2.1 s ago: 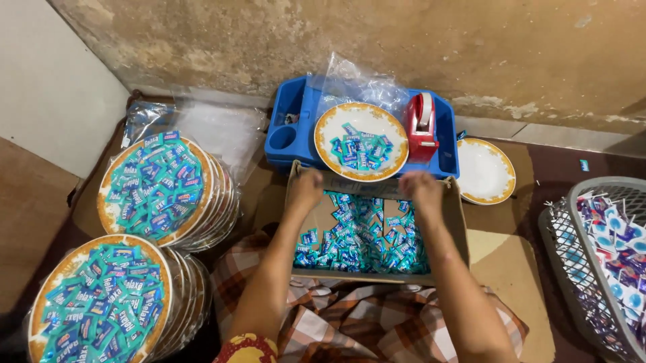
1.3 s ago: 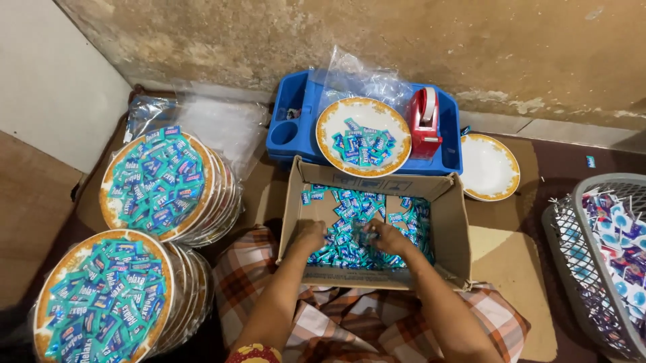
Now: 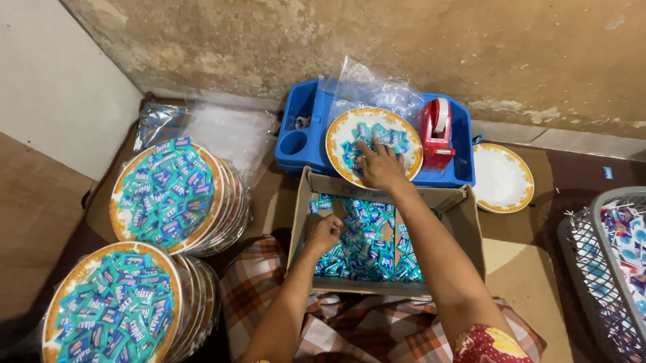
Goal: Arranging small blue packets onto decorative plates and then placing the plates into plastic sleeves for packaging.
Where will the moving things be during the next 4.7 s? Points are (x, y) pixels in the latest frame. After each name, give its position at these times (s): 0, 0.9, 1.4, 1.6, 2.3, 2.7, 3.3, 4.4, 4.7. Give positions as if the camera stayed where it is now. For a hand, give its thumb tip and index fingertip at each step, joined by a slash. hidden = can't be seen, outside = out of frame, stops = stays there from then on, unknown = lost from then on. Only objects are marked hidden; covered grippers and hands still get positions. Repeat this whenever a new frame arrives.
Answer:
small blue candy packets: hidden hidden (329, 247) (328, 230) hidden hidden hidden hidden hidden
left hand: (338, 231)/(341, 226) (336, 262)/(337, 254) (330, 254)/(327, 247) (331, 234)/(331, 228) (331, 234)/(331, 225) (330, 270)/(335, 259) (334, 208)/(336, 200) (324, 266)/(328, 261) (326, 260)/(326, 260)
right hand: (361, 160)/(359, 144) (377, 263)/(368, 253) (379, 244)/(379, 240) (390, 230)/(386, 229) (390, 231)/(384, 224) (372, 270)/(368, 258) (406, 212)/(399, 211) (379, 269)/(372, 263) (372, 255)/(380, 246)

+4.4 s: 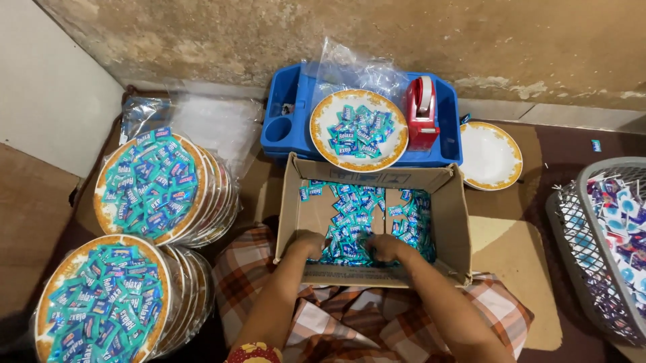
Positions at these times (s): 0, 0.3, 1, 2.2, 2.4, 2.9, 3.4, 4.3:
small blue candy packets: hidden hidden hidden (324, 222) (329, 183) hidden hidden hidden
small blue candy packets: hidden hidden hidden (380, 224) (395, 186) hidden hidden hidden
left hand: (320, 255)/(324, 250) (321, 249)/(321, 248) (319, 145)/(321, 144) (326, 228)/(326, 223) (336, 195)/(334, 184) (325, 189)/(319, 182) (328, 253)/(328, 248) (340, 137)/(338, 127)
right hand: (374, 255)/(367, 249) (366, 241)/(374, 232) (401, 148)/(402, 139) (378, 225)/(377, 228) (392, 190)/(389, 194) (392, 198)/(385, 193) (373, 258)/(365, 243) (382, 139)/(378, 126)

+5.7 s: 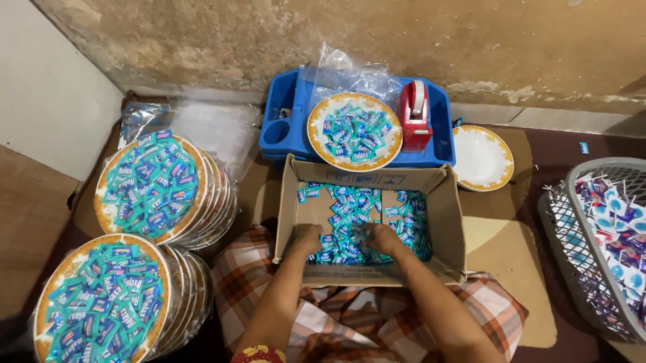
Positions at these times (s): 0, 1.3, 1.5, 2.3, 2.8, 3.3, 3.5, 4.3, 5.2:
small blue candy packets: hidden hidden hidden hidden (320, 235) (336, 155) hidden hidden hidden
small blue candy packets: hidden hidden hidden hidden (369, 235) (390, 161) hidden hidden hidden
left hand: (319, 244)/(323, 235) (330, 210)/(334, 205) (334, 214)/(337, 209) (323, 246)/(329, 235) (320, 244)/(325, 237) (336, 157)/(344, 148) (327, 148)/(334, 132) (323, 257)/(322, 254) (327, 134)/(323, 130)
right hand: (366, 241)/(360, 230) (343, 147)/(349, 141) (338, 142)/(348, 130) (364, 258)/(357, 236) (372, 242)/(367, 230) (381, 167)/(378, 159) (391, 157)/(385, 141) (372, 258)/(363, 248) (397, 144)/(395, 137)

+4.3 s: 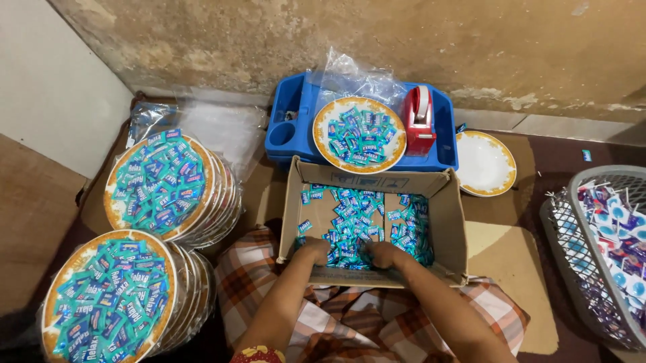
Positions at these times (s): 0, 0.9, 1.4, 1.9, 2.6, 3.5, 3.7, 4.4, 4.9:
left hand: (325, 260)/(323, 257) (332, 137)/(328, 134) (318, 245)/(320, 233) (319, 238)/(321, 229) (317, 172)/(319, 167) (331, 226)/(336, 219) (321, 237)/(322, 235) (329, 216)/(324, 221) (326, 177)/(326, 163)
right hand: (373, 261)/(364, 252) (401, 148)/(399, 142) (365, 255)/(361, 244) (369, 241)/(372, 230) (416, 162)/(399, 166) (365, 236)/(359, 222) (372, 238)/(365, 230) (392, 213)/(391, 214) (395, 174)/(394, 173)

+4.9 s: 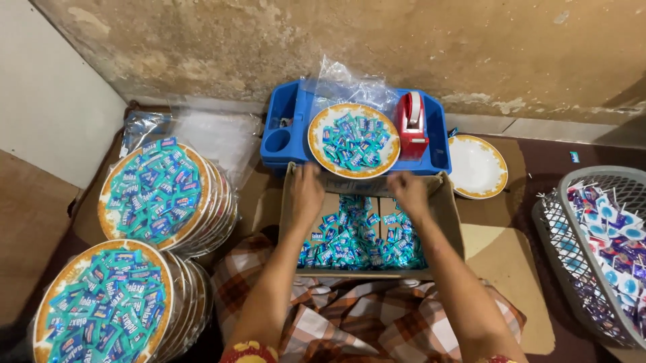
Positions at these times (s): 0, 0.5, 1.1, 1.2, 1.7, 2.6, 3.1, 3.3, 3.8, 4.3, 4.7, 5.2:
small blue candy packets: hidden hidden hidden hidden hidden (370, 242) (393, 164) (358, 156) hidden hidden hidden hidden
left hand: (319, 185)/(319, 172) (322, 268)/(325, 254) (320, 242)/(316, 239) (321, 238)/(318, 233) (329, 155)/(325, 143) (323, 248)/(323, 247) (336, 162)/(335, 158) (329, 159)/(330, 151) (326, 218)/(326, 208) (320, 246)/(322, 239) (326, 251)/(326, 248) (314, 209)/(315, 206)
right hand: (387, 181)/(386, 180) (365, 268)/(365, 256) (363, 236)/(375, 240) (369, 229)/(376, 235) (395, 143)/(397, 139) (368, 243)/(363, 242) (380, 169)/(374, 160) (354, 158)/(350, 148) (364, 154)/(356, 143) (361, 252)/(358, 240) (366, 247)/(358, 242) (382, 229)/(387, 230)

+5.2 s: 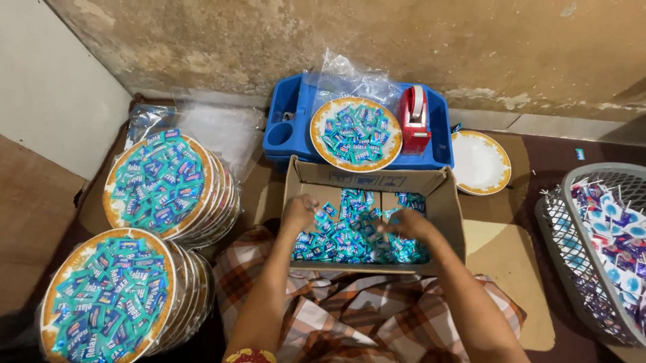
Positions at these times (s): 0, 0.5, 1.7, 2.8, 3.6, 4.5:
left hand: (315, 207)/(316, 204) (319, 155)/(317, 152) (311, 232)/(319, 220) (313, 175)/(313, 169) (317, 247)/(320, 241) (318, 198)/(321, 192)
right hand: (383, 228)/(388, 228) (393, 153)/(392, 158) (367, 229)/(362, 225) (386, 188)/(379, 186) (366, 246)/(364, 234) (379, 199)/(371, 198)

